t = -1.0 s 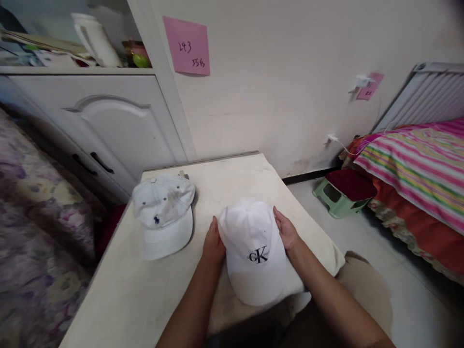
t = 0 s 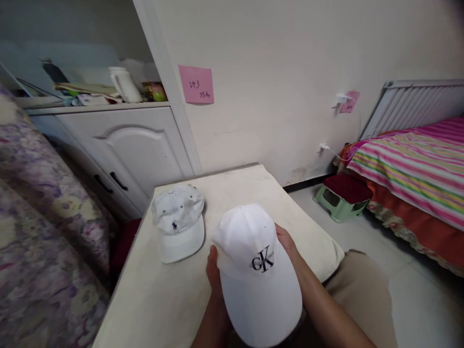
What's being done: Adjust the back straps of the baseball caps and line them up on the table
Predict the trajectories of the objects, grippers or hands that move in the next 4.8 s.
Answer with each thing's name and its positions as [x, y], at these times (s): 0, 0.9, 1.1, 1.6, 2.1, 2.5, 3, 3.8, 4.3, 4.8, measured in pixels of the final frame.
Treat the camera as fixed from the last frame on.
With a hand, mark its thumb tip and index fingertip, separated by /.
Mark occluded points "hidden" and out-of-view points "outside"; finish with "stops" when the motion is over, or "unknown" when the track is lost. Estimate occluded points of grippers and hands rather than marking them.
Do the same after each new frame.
white CK baseball cap: [255, 267] [251, 265] [254, 263] [256, 264] [253, 272] [255, 271] [261, 279] [246, 261] [252, 231] [256, 173]
left hand: [219, 246]/[238, 233] [216, 238]/[240, 223] [224, 236]/[241, 224] [220, 238]/[236, 225] [220, 247]/[238, 236] [239, 284]/[236, 254] [238, 289]/[238, 259] [231, 275]/[227, 244] [237, 257]/[243, 247] [236, 253]/[237, 252]
right hand: [265, 222]/[257, 218] [276, 264]/[265, 254] [279, 262]/[268, 250] [280, 263]/[269, 247] [279, 267]/[267, 248] [283, 264]/[269, 246] [282, 242]/[262, 245] [296, 256]/[276, 254] [284, 251]/[280, 236] [270, 182]/[269, 179]

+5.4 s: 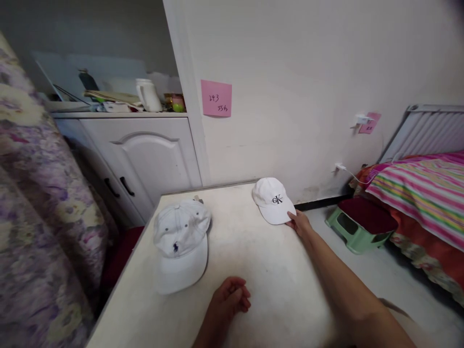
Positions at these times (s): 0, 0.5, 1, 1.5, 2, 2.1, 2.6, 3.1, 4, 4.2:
pale blue polo baseball cap: [181, 243] [181, 243] [181, 243] [181, 243] [181, 243] [181, 243] [181, 243] [183, 236] [280, 253] [283, 258]
left hand: [246, 289]/[245, 286] [246, 288]/[245, 285] [244, 286]/[244, 284] [245, 290]/[245, 286] [182, 314]/[179, 306] [180, 313]/[177, 305] [176, 302]/[174, 298] [173, 267]/[173, 254] [284, 308]/[276, 276] [283, 311]/[278, 284]

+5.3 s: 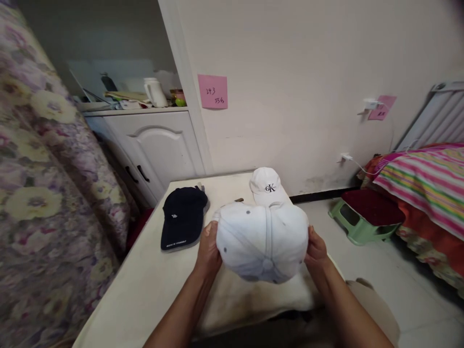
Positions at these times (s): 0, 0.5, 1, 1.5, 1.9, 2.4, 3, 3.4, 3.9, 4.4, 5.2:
pale blue polo baseball cap: [262, 241] [259, 288] [258, 310] [242, 243] [244, 258] [247, 270] [248, 278] [251, 282] [248, 283] [246, 285] [248, 289]
left hand: [221, 219]/[230, 216] [223, 261]/[219, 268] [226, 296]/[222, 296] [212, 218]/[211, 222] [220, 234]/[216, 241] [230, 256]/[232, 259] [237, 263]/[237, 263] [243, 265]/[241, 265] [235, 266]/[237, 269] [232, 272]/[237, 271] [241, 270]/[244, 276]
right hand: [306, 226]/[292, 226] [299, 278]/[298, 275] [298, 288]/[291, 279] [267, 210]/[264, 200] [269, 244]/[267, 238] [265, 248]/[265, 245] [265, 230]/[260, 233] [269, 229]/[267, 234] [249, 254]/[249, 258] [245, 261]/[246, 266] [245, 271]/[246, 273]

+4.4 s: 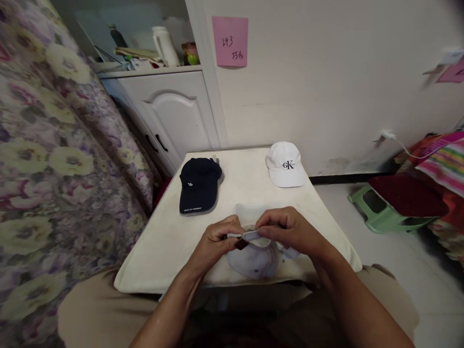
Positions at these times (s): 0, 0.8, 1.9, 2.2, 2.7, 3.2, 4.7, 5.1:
left hand: [243, 241]/[248, 240] [252, 240]/[254, 246] [254, 235]/[254, 248] [252, 231]/[251, 242] [252, 228]/[249, 239] [253, 230]/[250, 242] [243, 225]/[255, 238] [258, 238]/[255, 245]
right hand: [257, 232]/[257, 237] [257, 242]/[257, 244] [257, 235]/[259, 236] [254, 228]/[257, 230] [252, 226]/[256, 229] [256, 228]/[259, 230] [264, 230]/[267, 233] [263, 235]/[264, 238]

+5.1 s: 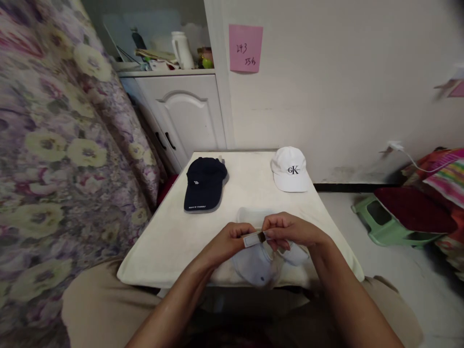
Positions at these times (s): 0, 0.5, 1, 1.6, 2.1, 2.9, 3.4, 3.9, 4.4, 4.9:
left hand: [262, 239]/[259, 245] [264, 242]/[259, 248] [262, 244]/[257, 249] [263, 238]/[258, 249] [246, 220]/[259, 241] [250, 222]/[255, 243] [257, 240]/[256, 238] [264, 235]/[259, 241] [258, 233]/[251, 240] [261, 237]/[250, 245]
right hand: [267, 236]/[267, 239] [266, 239]/[269, 243] [269, 238]/[271, 240] [266, 242]/[269, 239] [268, 238]/[273, 235] [261, 233]/[273, 226] [269, 225]/[273, 225] [265, 228]/[268, 229] [278, 234]/[273, 230] [280, 236]/[267, 229]

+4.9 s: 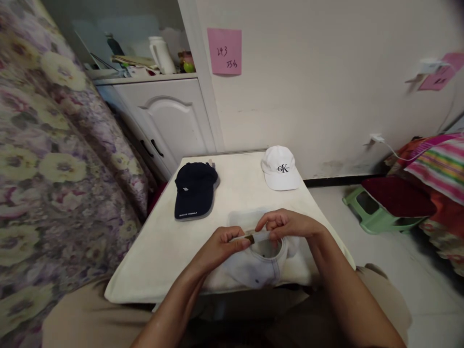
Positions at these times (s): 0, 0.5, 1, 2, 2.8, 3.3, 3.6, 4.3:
pale blue polo baseball cap: [257, 259] [264, 261] stops
left hand: [251, 241]/[241, 250] [258, 235]/[252, 246] [254, 234]/[253, 238] [256, 244]/[256, 232] [257, 247]/[257, 233] [253, 245]/[255, 232] [257, 243]/[255, 234] [256, 240]/[254, 233]
right hand: [270, 238]/[258, 231] [263, 237]/[262, 230] [265, 239]/[260, 231] [261, 243]/[263, 236] [260, 233]/[264, 230] [260, 232]/[263, 229] [259, 233]/[259, 231] [256, 231]/[257, 231]

